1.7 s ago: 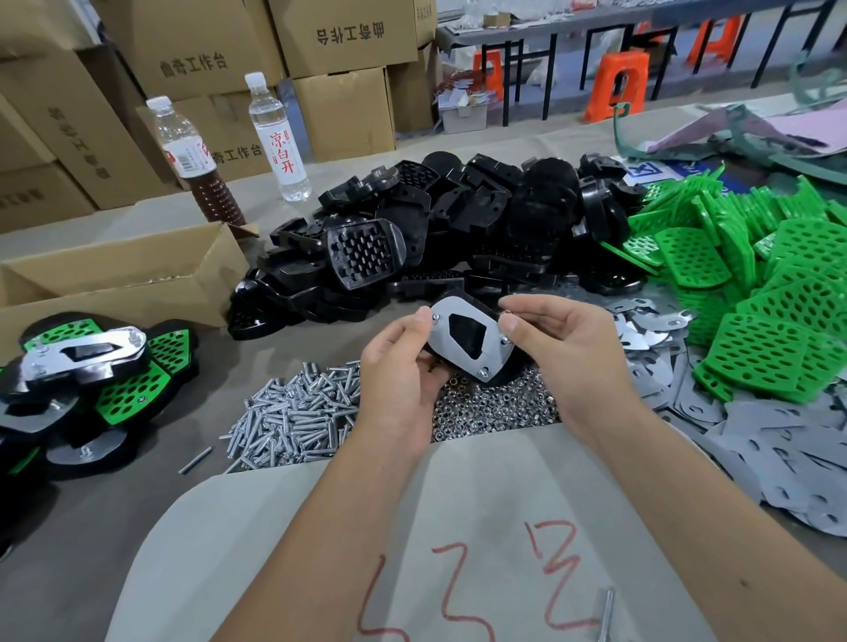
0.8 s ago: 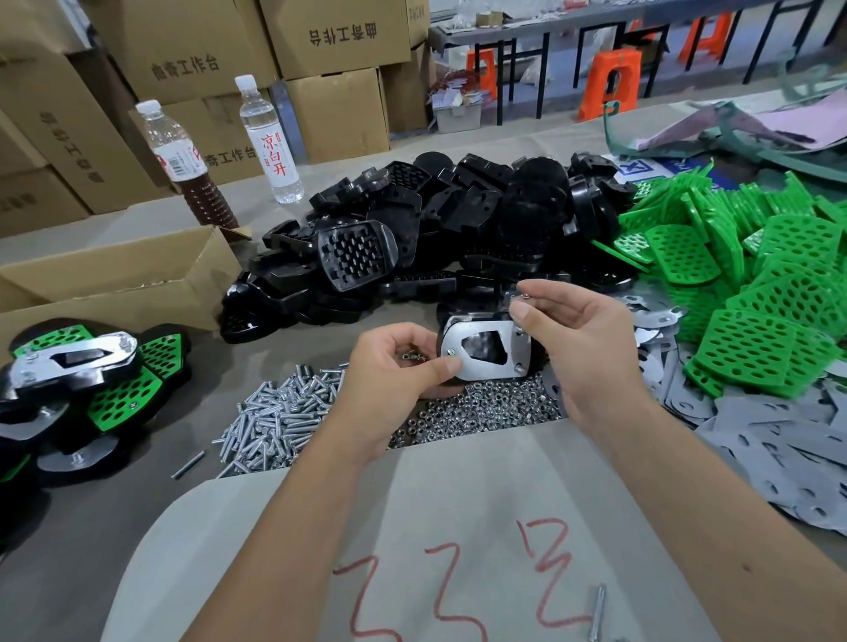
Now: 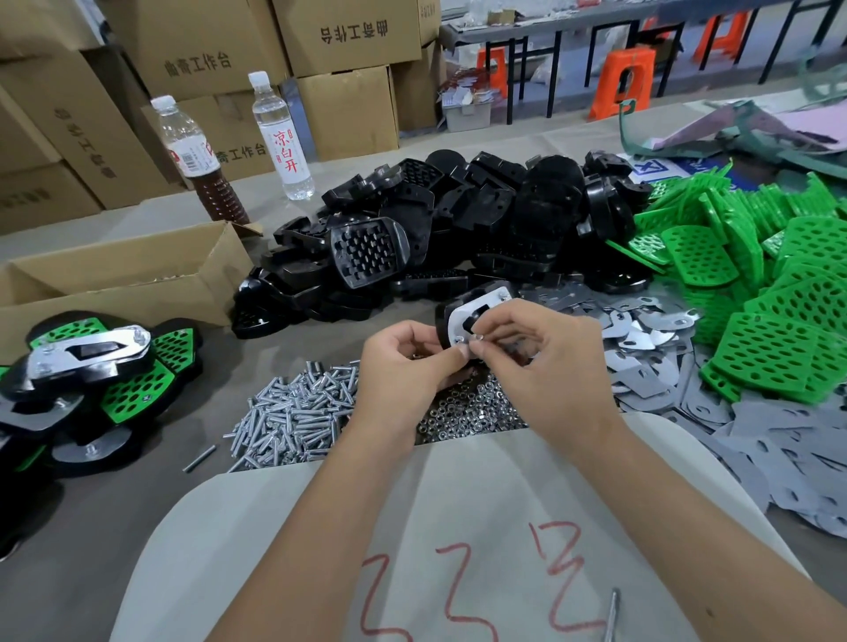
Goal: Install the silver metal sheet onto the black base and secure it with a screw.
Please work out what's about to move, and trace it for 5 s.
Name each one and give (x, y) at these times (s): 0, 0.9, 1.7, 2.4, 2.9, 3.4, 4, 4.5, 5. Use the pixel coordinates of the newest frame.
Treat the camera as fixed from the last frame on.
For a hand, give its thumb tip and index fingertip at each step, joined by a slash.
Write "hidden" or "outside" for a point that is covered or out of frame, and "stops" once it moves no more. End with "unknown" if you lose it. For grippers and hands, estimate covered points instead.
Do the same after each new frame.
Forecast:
black base assembled with silver plate and green grid: (476, 319) (480, 314) (471, 309) (486, 315) (487, 315) (488, 320) (492, 322) stops
small silver nut: (474, 339) (483, 327) (483, 325) (486, 323) (481, 323) (477, 323) (472, 331) stops
left hand: (466, 355)/(450, 352) (479, 339)/(471, 322) (469, 335)/(461, 322) (483, 334)/(477, 321) (478, 334)/(471, 323) (462, 324)/(466, 332) (481, 343)/(467, 345) (475, 350)/(476, 352) (472, 348)/(475, 347)
right hand: (477, 344)/(478, 336) (483, 336)/(486, 324) (481, 333)/(487, 319) (484, 325)/(494, 328) (488, 325)/(487, 319) (485, 329)/(480, 317) (481, 335)/(469, 323) (476, 338)/(473, 330) (479, 336)/(474, 332)

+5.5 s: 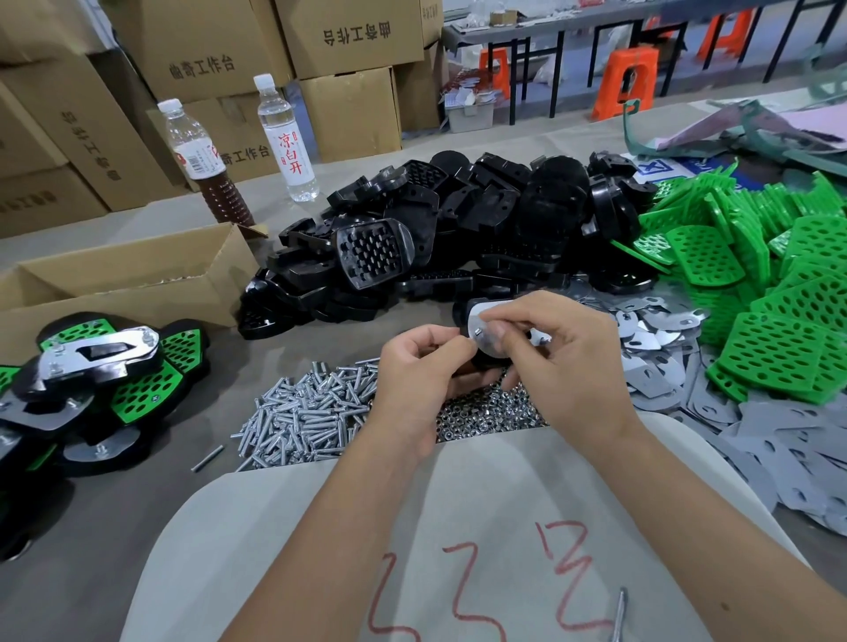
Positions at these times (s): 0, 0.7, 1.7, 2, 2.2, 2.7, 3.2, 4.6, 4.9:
left hand: (475, 347)/(478, 349) (479, 348)/(479, 348) (475, 349)/(476, 350) (477, 349)/(485, 349) (472, 344)/(479, 352) (473, 344)/(483, 349) (477, 341)/(475, 346) (512, 363)/(481, 276) (483, 349)/(469, 278)
right hand: (500, 327)/(483, 322) (486, 332)/(474, 333) (489, 333)/(493, 335) (486, 328)/(480, 326) (505, 306)/(507, 348) (510, 300)/(508, 355) (494, 325)/(493, 328) (500, 308)/(496, 338) (502, 314)/(507, 351)

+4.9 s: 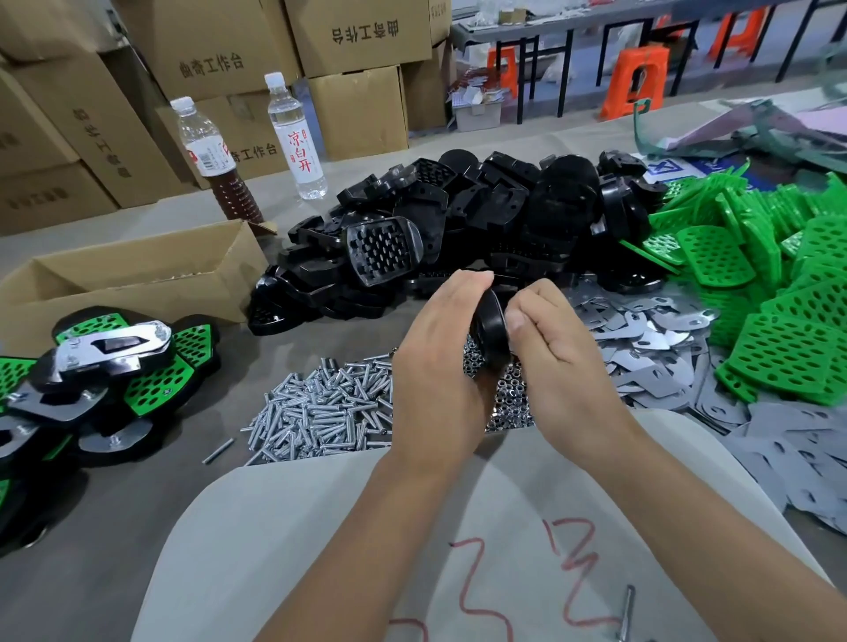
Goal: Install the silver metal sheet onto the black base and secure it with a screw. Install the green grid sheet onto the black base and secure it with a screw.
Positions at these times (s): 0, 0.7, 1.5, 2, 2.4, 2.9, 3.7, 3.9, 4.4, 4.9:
black base assembled with silver plate and green grid: (491, 327) (461, 319) (488, 312) (486, 298) (491, 301) (486, 302) (40, 326) (58, 325) (75, 320) (75, 320)
black perforated plastic base: (383, 249) (383, 249) (383, 249) (383, 249) (383, 249) (383, 249) (383, 249) (383, 249) (386, 248) (669, 275)
left hand: (492, 347)/(479, 276) (464, 291)/(440, 317) (459, 308)/(448, 323) (451, 314)/(445, 289) (455, 315)/(447, 288) (437, 305)/(438, 288) (46, 327)/(79, 315) (74, 312)/(117, 323) (338, 275)/(358, 289) (669, 318)/(653, 288)
right hand: (511, 312)/(516, 349) (501, 313)/(497, 321) (515, 320)/(510, 325) (516, 307)/(521, 302) (508, 331)/(525, 295) (495, 337)/(513, 301) (93, 389)/(84, 345) (130, 370)/(111, 345) (384, 285)/(386, 207) (711, 248)/(734, 318)

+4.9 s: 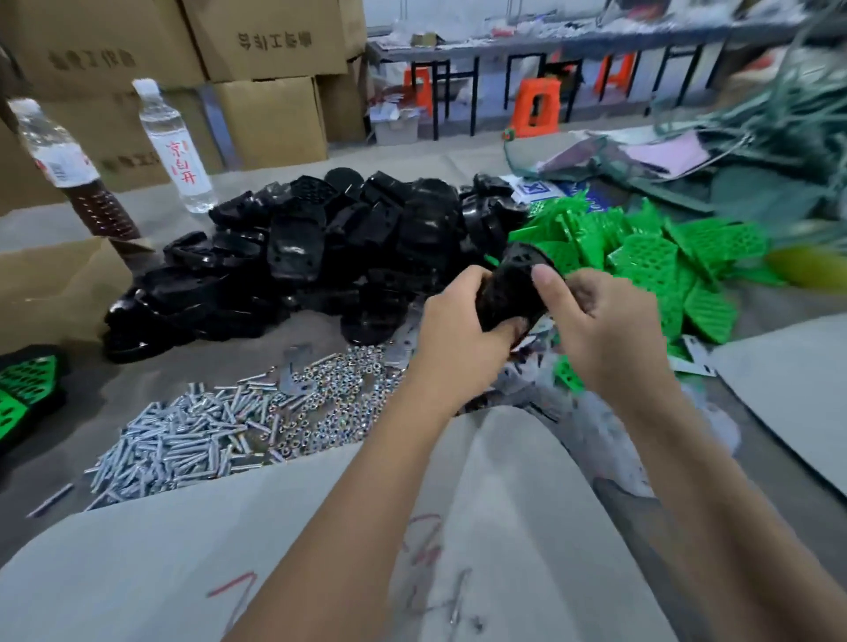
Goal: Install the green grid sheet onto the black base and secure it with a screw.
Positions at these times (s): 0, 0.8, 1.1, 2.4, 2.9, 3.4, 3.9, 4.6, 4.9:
black perforated plastic base: (513, 287) (457, 325) (348, 354) (336, 354) (345, 350) (348, 356) (339, 354) (338, 354) (354, 336)
green grid sheet: hidden (542, 258) (387, 314) (350, 330) (349, 347) (346, 354) (339, 354) (338, 354) (355, 336)
left hand: (517, 324)/(503, 299) (409, 273)/(435, 298) (281, 300)/(331, 329) (272, 305)/(323, 321) (278, 308)/(322, 321) (289, 312)/(324, 331) (333, 331)/(320, 329) (334, 334)/(324, 327) (337, 336)/(343, 329)
right hand: (536, 264)/(563, 322) (514, 233)/(537, 235) (384, 308)/(393, 299) (357, 322)/(368, 299) (353, 340)/(356, 306) (350, 342)/(361, 317) (341, 343)/(377, 320) (349, 341)/(349, 324) (364, 324)/(370, 307)

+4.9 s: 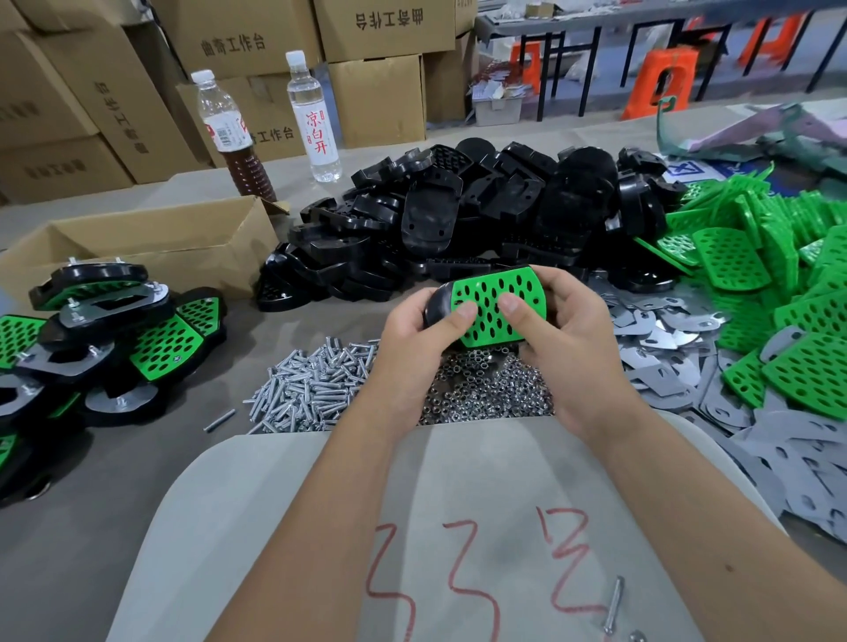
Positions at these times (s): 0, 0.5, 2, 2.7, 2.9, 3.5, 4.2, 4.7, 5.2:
black perforated plastic base: (484, 308) (481, 312) (467, 313) (479, 316) (473, 319) (463, 291) (464, 302) (452, 310) (438, 321)
green grid sheet: (498, 307) (494, 311) (480, 313) (491, 314) (485, 317) (468, 302) (466, 313) (458, 320) (446, 332)
left hand: (472, 306)/(472, 301) (472, 314)/(466, 305) (456, 301)/(457, 298) (463, 322)/(467, 303) (460, 325)/(464, 308) (430, 298)/(436, 287) (456, 311)/(441, 293) (424, 297)/(442, 301) (431, 281)/(440, 292)
right hand: (502, 297)/(506, 280) (499, 299)/(502, 288) (512, 306)/(493, 290) (525, 301)/(500, 291) (520, 303)/(501, 291) (484, 338)/(489, 297) (476, 341)/(473, 317) (469, 352)/(467, 326) (461, 362)/(453, 337)

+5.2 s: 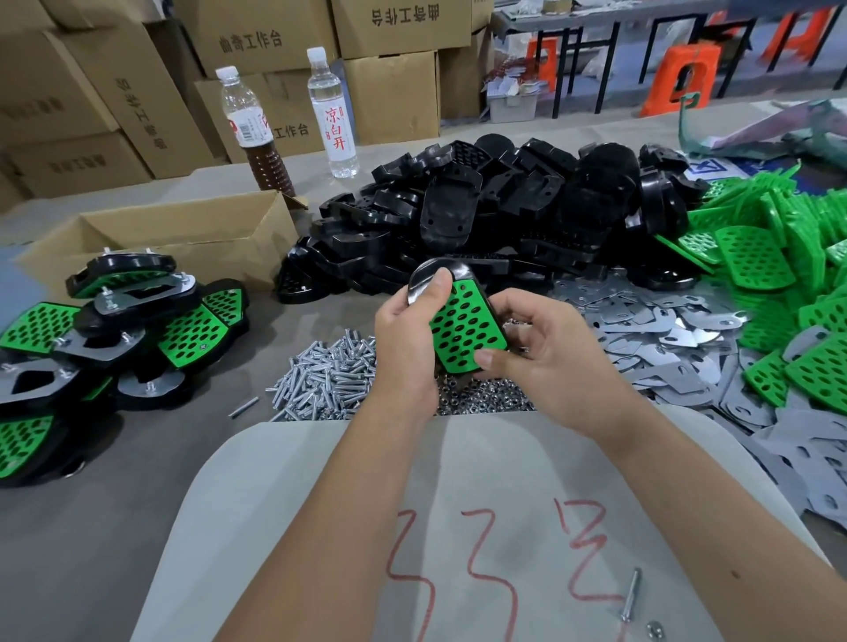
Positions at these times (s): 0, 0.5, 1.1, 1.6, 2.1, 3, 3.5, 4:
black perforated plastic base: (457, 315) (374, 279) (393, 275) (462, 307) (485, 329) (481, 329) stops
green grid sheet: (464, 326) (386, 287) (401, 283) (468, 318) (489, 342) (487, 342) (483, 340) (480, 337)
silver screw: hidden hidden hidden (523, 301) (504, 303) (505, 306) (496, 299) hidden
left hand: (451, 275)/(459, 286) (357, 238)/(369, 262) (385, 249)/(390, 252) (461, 291)/(465, 278) (492, 307)/(484, 302) (489, 302)/(475, 311) (483, 299)/(482, 306) (479, 298)/(490, 289)
right hand: (479, 356)/(472, 331) (443, 353)/(443, 326) (393, 369)/(394, 366) (528, 291)/(531, 282) (513, 298)/(514, 303) (510, 309)/(517, 320) (503, 300)/(507, 309) (504, 293)/(490, 302)

